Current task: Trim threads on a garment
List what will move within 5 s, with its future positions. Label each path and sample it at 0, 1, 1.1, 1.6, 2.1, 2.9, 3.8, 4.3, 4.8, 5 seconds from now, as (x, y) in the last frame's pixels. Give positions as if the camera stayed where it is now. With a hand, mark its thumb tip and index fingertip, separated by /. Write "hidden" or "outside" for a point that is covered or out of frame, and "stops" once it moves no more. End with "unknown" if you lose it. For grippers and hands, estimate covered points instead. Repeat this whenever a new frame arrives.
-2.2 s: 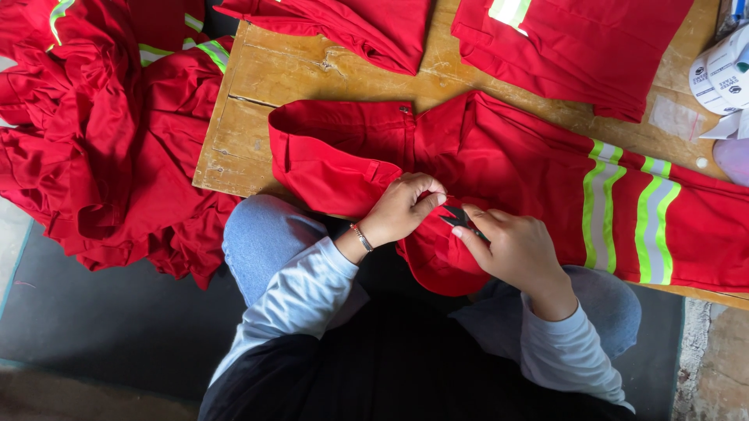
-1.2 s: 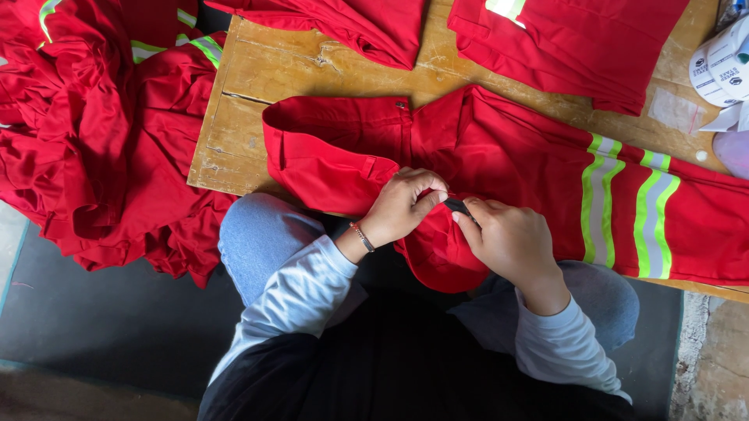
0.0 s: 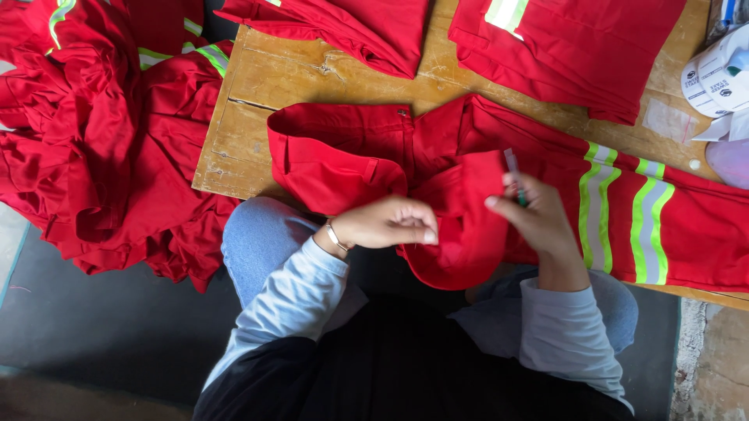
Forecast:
red work trousers with reflective stripes: (491, 184) (506, 193) (507, 195) (513, 198) (516, 190) (512, 197) (513, 197) (507, 192) (514, 189) (519, 190)
black and green thread snips: (516, 181) (591, 164) (619, 164) (612, 156) (621, 164) (577, 148) (599, 165) (601, 152) (616, 157) (608, 146)
left hand: (437, 236)/(441, 238) (445, 193)/(446, 192) (442, 221)/(440, 226) (455, 292)/(463, 292) (455, 169)/(445, 116) (438, 179)/(432, 157) (418, 100)/(421, 117) (450, 171)/(442, 128) (455, 166)/(451, 128) (479, 188)/(478, 171)
right hand: (489, 201)/(501, 182) (570, 169)/(582, 162) (598, 164)/(608, 175) (598, 158)/(607, 156) (595, 157)/(605, 152) (558, 148)/(567, 147) (573, 163)/(578, 163) (580, 149)/(589, 152) (588, 148)/(595, 152) (587, 148)/(598, 156)

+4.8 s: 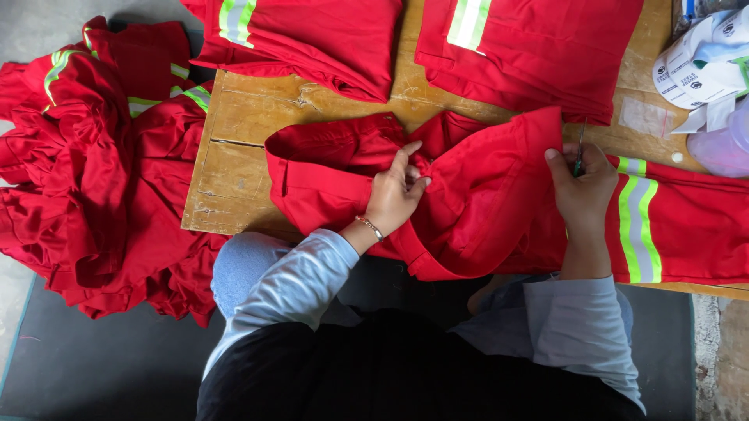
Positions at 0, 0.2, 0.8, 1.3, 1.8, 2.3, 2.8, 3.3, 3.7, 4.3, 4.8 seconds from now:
red work trousers with reflective stripes: (486, 196) (490, 197) (482, 187) (481, 191) (482, 191) (483, 190) (482, 182) (486, 185) stops
black and green thread snips: (579, 157) (573, 146) (461, 194) (448, 219) (442, 220) (442, 229) (476, 205) (453, 205) (459, 204) (451, 203) (466, 195)
left hand: (425, 180)/(418, 143) (448, 199)/(445, 183) (419, 187)/(423, 171) (423, 186)/(426, 183) (423, 184)/(422, 183) (421, 185)/(423, 185) (407, 191)/(403, 198) (427, 186)/(417, 177) (432, 185)/(431, 187) stops
right hand: (552, 150)/(560, 153) (554, 150)/(565, 157) (470, 204)/(458, 201) (450, 210)/(434, 224) (439, 207)/(425, 217) (432, 208)/(424, 211) (476, 205)/(464, 196) (457, 220)/(458, 194) (462, 218)/(464, 197) (456, 215)/(459, 197) (468, 211)/(475, 185)

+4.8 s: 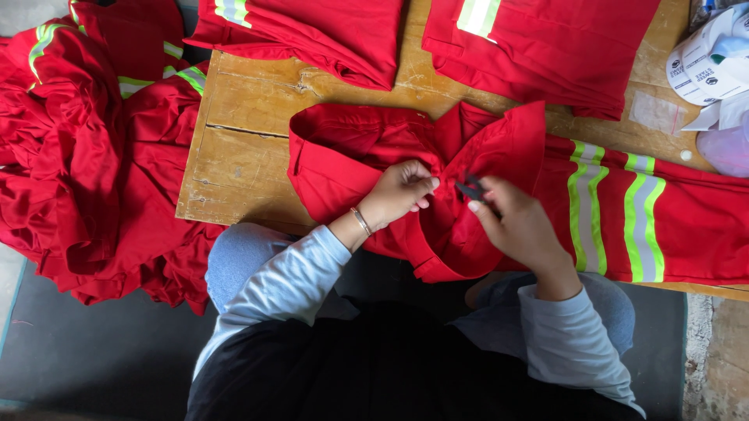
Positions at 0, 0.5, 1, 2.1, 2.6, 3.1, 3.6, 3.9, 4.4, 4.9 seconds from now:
red work trousers with reflective stripes: (495, 174) (497, 192) (490, 190) (486, 186) (487, 178) (485, 179) (487, 185) (483, 183) (486, 189) (488, 189)
black and green thread snips: (473, 189) (555, 135) (519, 184) (504, 185) (471, 195) (467, 198) (516, 187) (516, 180) (538, 172) (588, 164)
left hand: (436, 181)/(432, 184) (431, 206)/(425, 205) (465, 188)/(461, 139) (462, 183)/(461, 182) (439, 180)/(447, 179) (438, 180)/(445, 180) (447, 171)/(450, 171) (436, 150)/(440, 169) (454, 177)/(433, 193) (417, 137)/(408, 146)
right hand: (474, 206)/(482, 179) (513, 137)/(523, 124) (478, 196)/(492, 200) (476, 192)/(483, 194) (459, 205)/(470, 188) (454, 201)/(462, 191) (475, 187)/(502, 157) (484, 190)/(486, 180) (503, 175)/(509, 168) (558, 163)/(565, 154)

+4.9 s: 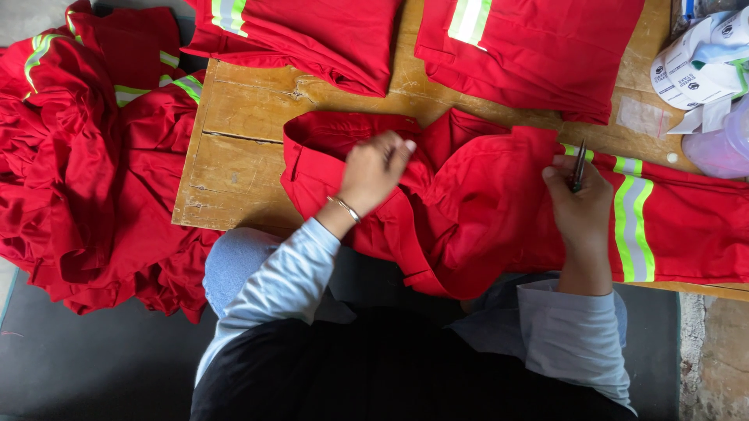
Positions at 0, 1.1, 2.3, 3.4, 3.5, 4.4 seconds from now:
black and green thread snips: (578, 170) (419, 232) (468, 183) (449, 195) (439, 191) (429, 201)
left hand: (411, 145)/(403, 154) (392, 145)/(379, 117) (384, 177)/(374, 169) (416, 175)/(416, 179) (415, 168)/(415, 170) (420, 181)/(417, 185)
right hand: (550, 169)/(556, 159) (429, 233)/(415, 216) (438, 190)/(452, 156) (429, 200)/(440, 167) (432, 201)/(432, 172) (423, 209)/(419, 188)

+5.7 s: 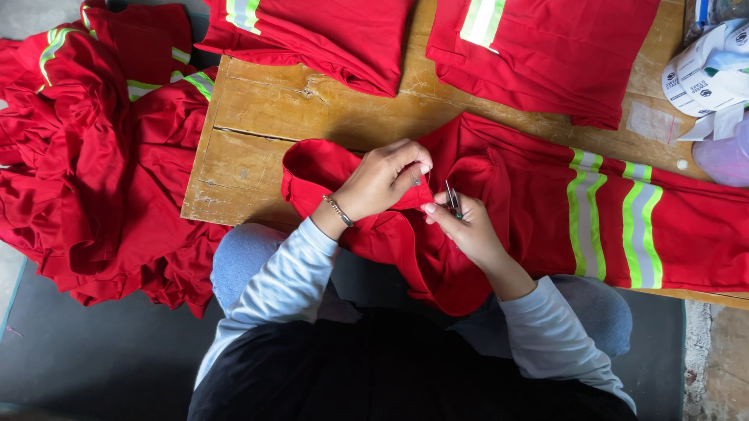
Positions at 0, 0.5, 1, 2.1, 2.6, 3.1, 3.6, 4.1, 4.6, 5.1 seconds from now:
black and green thread snips: (454, 202) (457, 202) (450, 192) (447, 191) (469, 189) (494, 187) (468, 200) (472, 198) (493, 189) (504, 189)
left hand: (427, 167)/(427, 171) (426, 213)/(433, 164) (430, 170)/(433, 160) (440, 181)/(439, 169) (442, 189)/(444, 171) (422, 176)/(418, 176) (431, 184)/(432, 188) (405, 152)/(407, 149) (439, 214)/(436, 186) (430, 197)/(425, 189)
right hand: (427, 207)/(430, 205) (431, 204)/(433, 202) (449, 200)/(451, 174) (450, 195)/(444, 186) (449, 188)/(444, 178) (468, 178)/(468, 168) (454, 189)/(456, 190) (450, 205)/(464, 180) (467, 182)/(476, 192) (479, 177)/(489, 188)

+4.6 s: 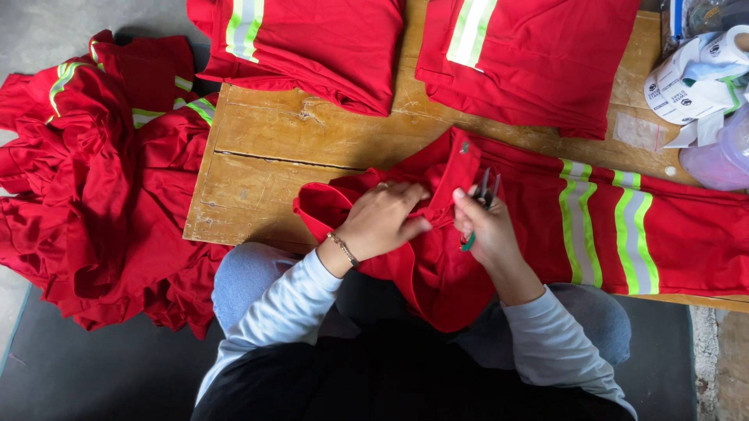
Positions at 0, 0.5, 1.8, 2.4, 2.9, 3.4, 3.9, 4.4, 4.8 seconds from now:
black and green thread snips: (482, 199) (492, 198) (465, 195) (492, 205) (446, 218) (464, 205) (415, 234) (399, 221) (405, 221)
left hand: (430, 224)/(426, 198) (421, 208)/(416, 201) (354, 144)/(354, 127) (390, 185)/(394, 177) (381, 208)/(380, 200) (365, 190)/(370, 187) (361, 194)/(372, 183) (368, 195)/(371, 178) (364, 189)/(367, 178)
right hand: (457, 193)/(466, 201) (468, 187)/(478, 197) (449, 200)/(461, 179) (466, 210)/(466, 224) (432, 223)/(427, 193) (453, 212)/(455, 187) (399, 215)/(386, 209) (387, 202)/(380, 209) (391, 204)/(387, 206)

